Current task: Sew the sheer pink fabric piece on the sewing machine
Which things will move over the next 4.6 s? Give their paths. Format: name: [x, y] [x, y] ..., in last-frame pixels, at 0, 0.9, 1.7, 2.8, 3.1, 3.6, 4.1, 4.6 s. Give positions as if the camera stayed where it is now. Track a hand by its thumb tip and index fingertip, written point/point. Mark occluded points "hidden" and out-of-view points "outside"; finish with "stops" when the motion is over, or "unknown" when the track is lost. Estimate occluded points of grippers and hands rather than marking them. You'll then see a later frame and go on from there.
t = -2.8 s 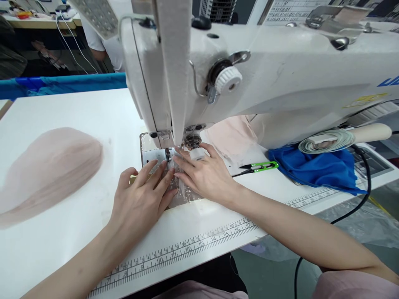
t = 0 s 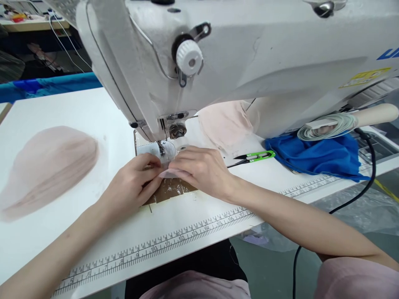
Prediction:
left hand: [162, 172]/[167, 175] [157, 174]/[168, 164] [160, 175]/[166, 163] [158, 170]/[162, 157] [158, 170]/[164, 157] [159, 173]/[166, 161] [147, 173]/[152, 156] [158, 172]/[164, 159]
right hand: [168, 167]/[173, 170] [176, 166]/[172, 172] [174, 166]/[167, 163] [173, 164]/[165, 156] [173, 164]/[165, 155] [163, 175]/[166, 151] [192, 153]/[172, 150] [179, 164]/[170, 169]

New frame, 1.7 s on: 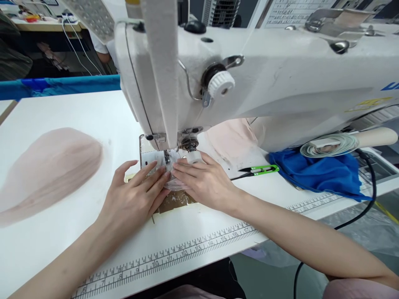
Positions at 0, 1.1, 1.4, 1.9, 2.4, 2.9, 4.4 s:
left hand: [167, 185]/[172, 173] [165, 179]/[169, 166] [164, 179]/[171, 166] [165, 183]/[172, 170] [154, 182]/[159, 165] [164, 182]/[172, 168] [172, 194]/[171, 170]
right hand: [181, 176]/[173, 173] [179, 174]/[171, 165] [179, 174]/[171, 164] [169, 186]/[172, 160] [199, 164]/[179, 159] [186, 174]/[176, 179] [186, 172]/[175, 169]

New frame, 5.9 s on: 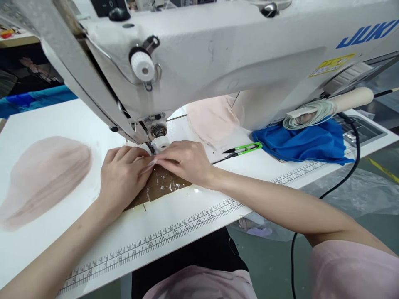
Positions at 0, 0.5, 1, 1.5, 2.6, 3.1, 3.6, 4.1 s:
sheer pink fabric piece: [153, 159] [153, 160] [153, 159] [152, 158] [150, 158] [149, 155] [144, 153] [137, 154]
left hand: [153, 162]/[154, 160] [149, 175]/[156, 165] [150, 177]/[155, 164] [149, 175]/[155, 163] [151, 180]/[156, 169] [150, 176]/[152, 165] [148, 169]/[150, 156] [130, 165]/[135, 159]
right hand: [156, 159]/[155, 159] [162, 166]/[160, 173] [163, 166]/[159, 172] [162, 163]/[159, 171] [159, 169]/[156, 167] [157, 164]/[155, 162] [158, 163]/[155, 159] [161, 161]/[157, 157]

